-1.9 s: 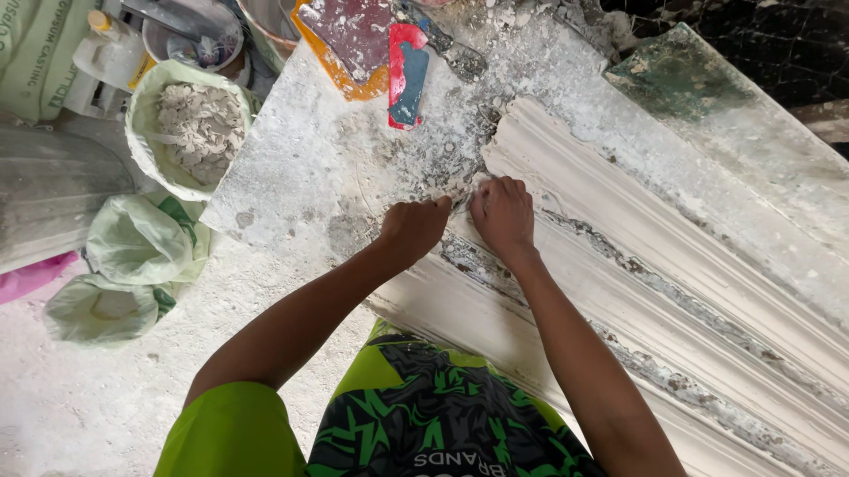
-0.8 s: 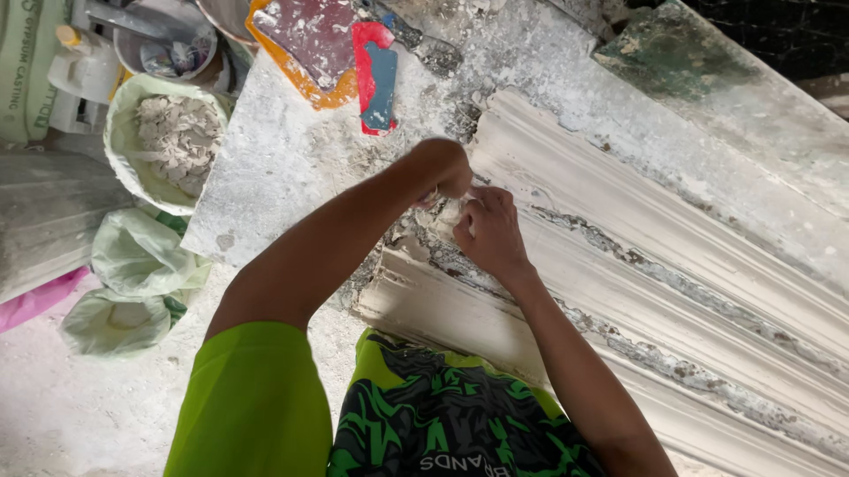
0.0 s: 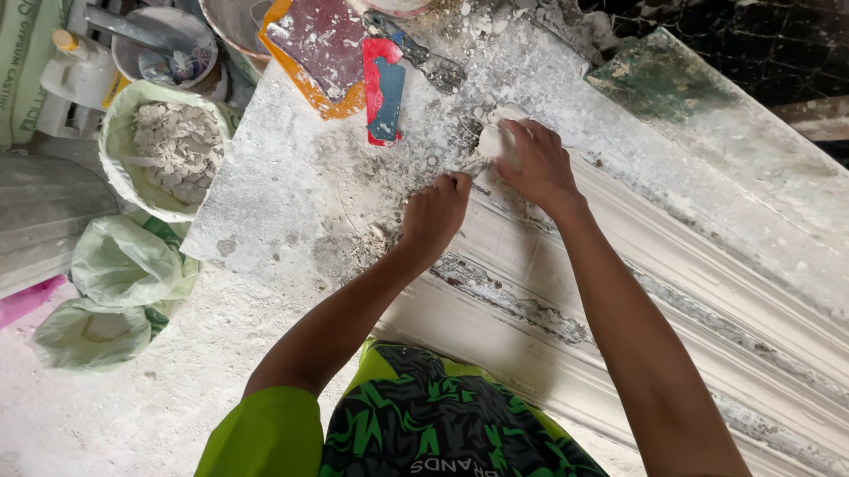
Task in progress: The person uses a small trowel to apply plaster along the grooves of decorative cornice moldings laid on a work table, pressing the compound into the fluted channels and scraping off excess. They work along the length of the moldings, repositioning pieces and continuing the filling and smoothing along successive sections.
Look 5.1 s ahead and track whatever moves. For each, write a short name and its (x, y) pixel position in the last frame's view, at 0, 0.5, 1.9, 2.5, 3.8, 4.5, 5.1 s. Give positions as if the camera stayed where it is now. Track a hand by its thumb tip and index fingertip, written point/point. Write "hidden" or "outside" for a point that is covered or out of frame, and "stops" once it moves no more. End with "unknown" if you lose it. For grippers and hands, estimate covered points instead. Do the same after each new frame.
small metal trowel with purple handle: (462, 179) (468, 168) (464, 164) hidden (458, 143) (463, 124) (236, 150)
left hand: (451, 191)/(449, 178) (458, 191)/(454, 179) (456, 184)/(453, 170) (462, 168)/(459, 157) (452, 163)/(446, 151) (460, 135)/(454, 125) (217, 139)/(207, 115)
right hand: (500, 167)/(507, 126) (487, 173)/(504, 130) (513, 138)/(516, 145) (502, 162)/(504, 143) (498, 162)/(503, 154) (500, 158)/(502, 146) (467, 215)/(474, 186)

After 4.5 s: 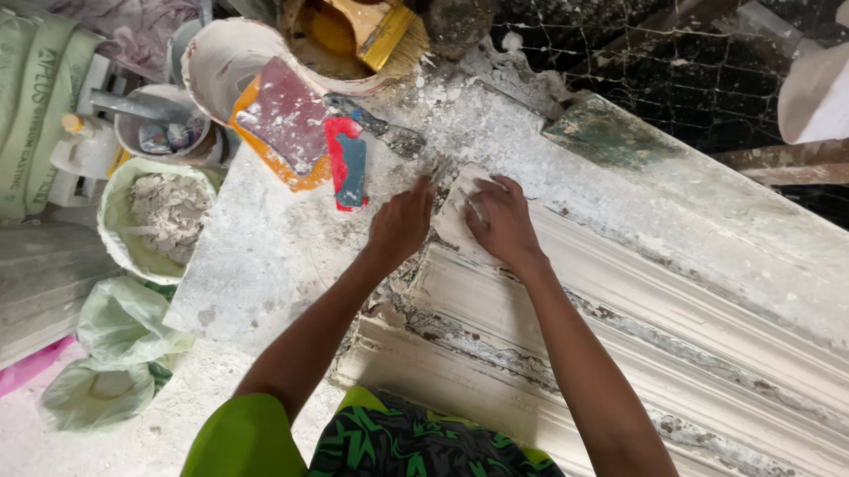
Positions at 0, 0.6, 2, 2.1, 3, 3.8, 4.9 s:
small metal trowel with purple handle: (431, 183) (216, 223) (495, 282) (523, 279) (519, 195) (539, 164) (533, 195)
left hand: (429, 193)/(423, 184) (196, 216)/(188, 194) (494, 308)/(491, 286) (518, 304)/(508, 267) (487, 202)/(486, 202) (516, 195)/(487, 169) (537, 210)/(541, 191)
right hand: (469, 212)/(471, 200) (436, 272)/(441, 245) (480, 331)/(498, 282) (513, 306)/(525, 264) (532, 213)/(520, 193) (546, 200)/(551, 163) (606, 361)/(631, 351)

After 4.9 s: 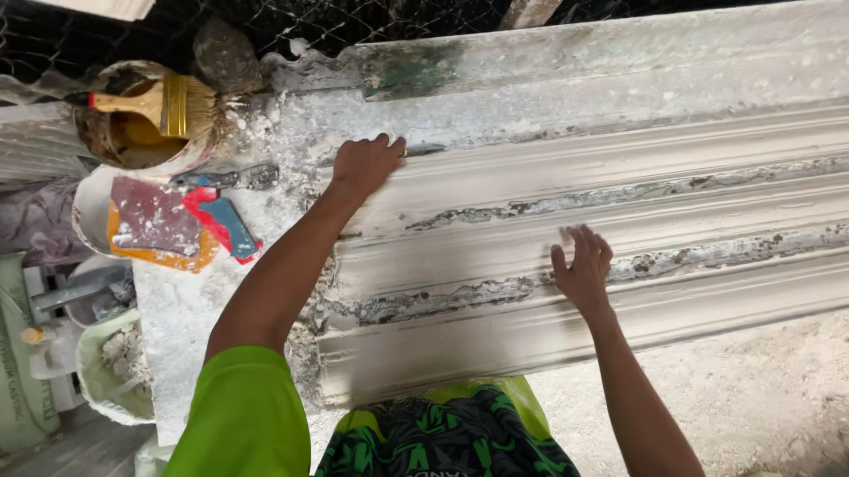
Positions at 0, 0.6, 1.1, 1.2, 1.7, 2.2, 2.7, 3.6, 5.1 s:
small metal trowel with purple handle: (395, 152) (398, 156) (371, 157) (389, 153) (491, 134) (528, 131) (549, 125) (645, 106) (747, 100)
left hand: (406, 161)/(400, 144) (384, 164)/(399, 157) (364, 162)/(361, 158) (386, 156)/(385, 155) (486, 146)/(494, 140) (535, 140)/(535, 138) (557, 134)/(556, 132) (652, 118)/(655, 114) (753, 105)/(754, 103)
right hand: (554, 246)/(568, 224) (589, 206)/(599, 217) (590, 200)/(595, 214) (588, 198)/(593, 214) (585, 212)/(583, 215) (675, 209)/(683, 200) (686, 194)/(686, 198) (714, 200)/(708, 190) (827, 175)/(825, 171)

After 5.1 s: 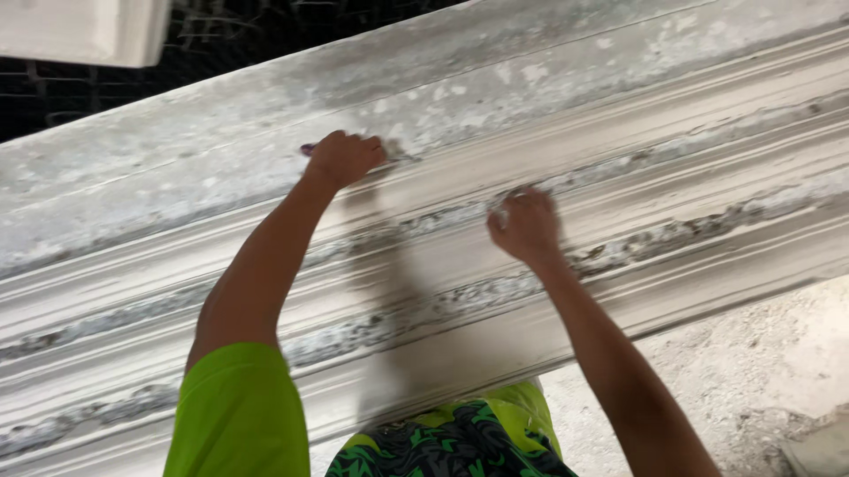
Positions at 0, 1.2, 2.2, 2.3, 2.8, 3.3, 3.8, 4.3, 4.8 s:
small metal trowel with purple handle: (361, 154) (351, 168) (431, 142) (403, 151) (552, 105) (599, 91) (650, 77) (830, 26) (761, 27)
left hand: (367, 158)/(375, 153) (362, 176)/(372, 162) (438, 154)/(444, 149) (414, 162)/(425, 155) (572, 114)/(566, 115) (604, 102)/(620, 89) (664, 87)/(658, 83) outside/(842, 20) (765, 33)/(743, 23)
right hand: (495, 213)/(507, 205) (637, 171)/(648, 175) (649, 165)/(660, 187) (650, 166)/(661, 190) (642, 171)/(647, 189) (621, 184)/(621, 173) outside (828, 148)/(834, 127) (846, 159)/(848, 141)

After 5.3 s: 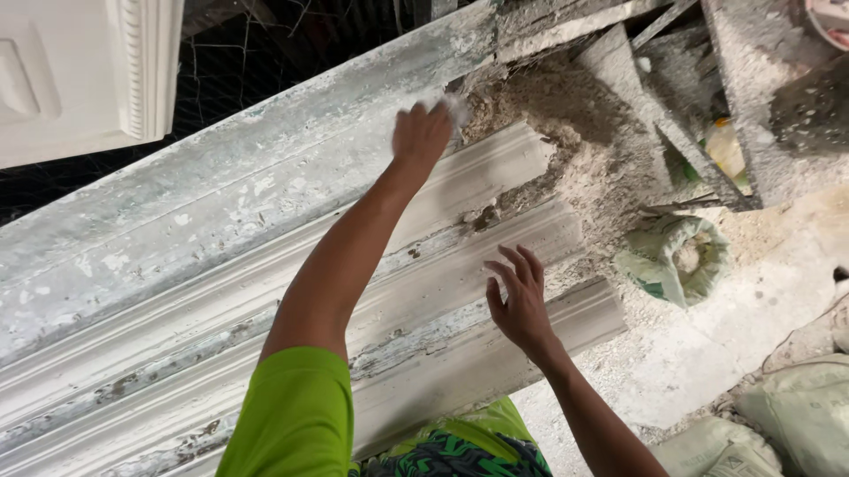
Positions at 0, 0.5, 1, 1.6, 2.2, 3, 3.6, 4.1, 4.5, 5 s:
small metal trowel with purple handle: (435, 117) (364, 226) (337, 410) (478, 405) (654, 346) (636, 329) (620, 307) (637, 295) (628, 299) (629, 282)
left hand: (429, 137)/(447, 108) (359, 251)/(352, 221) (351, 430)/(336, 404) (467, 449)/(472, 404) (524, 296)/(512, 272) (512, 303)/(500, 281) stops
right hand: (491, 282)/(488, 265) (476, 305)/(474, 286) (428, 396)/(412, 369) (490, 421)/(489, 381) (661, 365)/(654, 341) (635, 342)/(625, 322) (627, 320)/(616, 302) (639, 307)/(628, 290) (636, 307)/(626, 286) (631, 293)/(620, 273)

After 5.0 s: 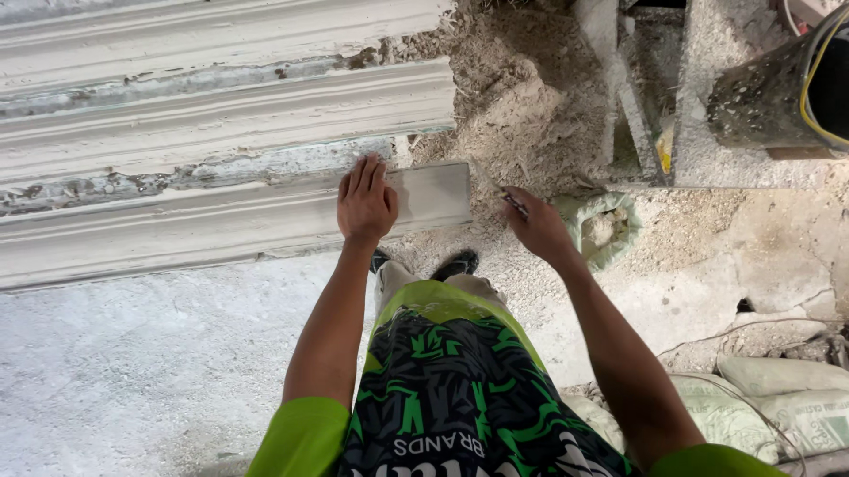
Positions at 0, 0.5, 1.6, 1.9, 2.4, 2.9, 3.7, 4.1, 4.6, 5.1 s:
small metal trowel with purple handle: (508, 197) (489, 156) (485, 122) (487, 116) (480, 97) (491, 98) (514, 68) (478, 67) (468, 70) (479, 59)
left hand: (387, 183)/(382, 161) (388, 187)/(383, 164) (388, 191)/(383, 165) (389, 191)/(384, 167) (389, 190)/(384, 164) (387, 188)/(382, 162) (398, 195)/(391, 171) (401, 200)/(392, 172) stops
right hand: (504, 207)/(505, 189) (490, 166)/(493, 154) (485, 139)/(488, 126) (489, 130)/(490, 117) (481, 106)/(485, 99) (494, 112)/(494, 104) (505, 64)/(511, 61) (482, 77)/(487, 65) (473, 80)/(477, 64) (476, 74)/(480, 60)

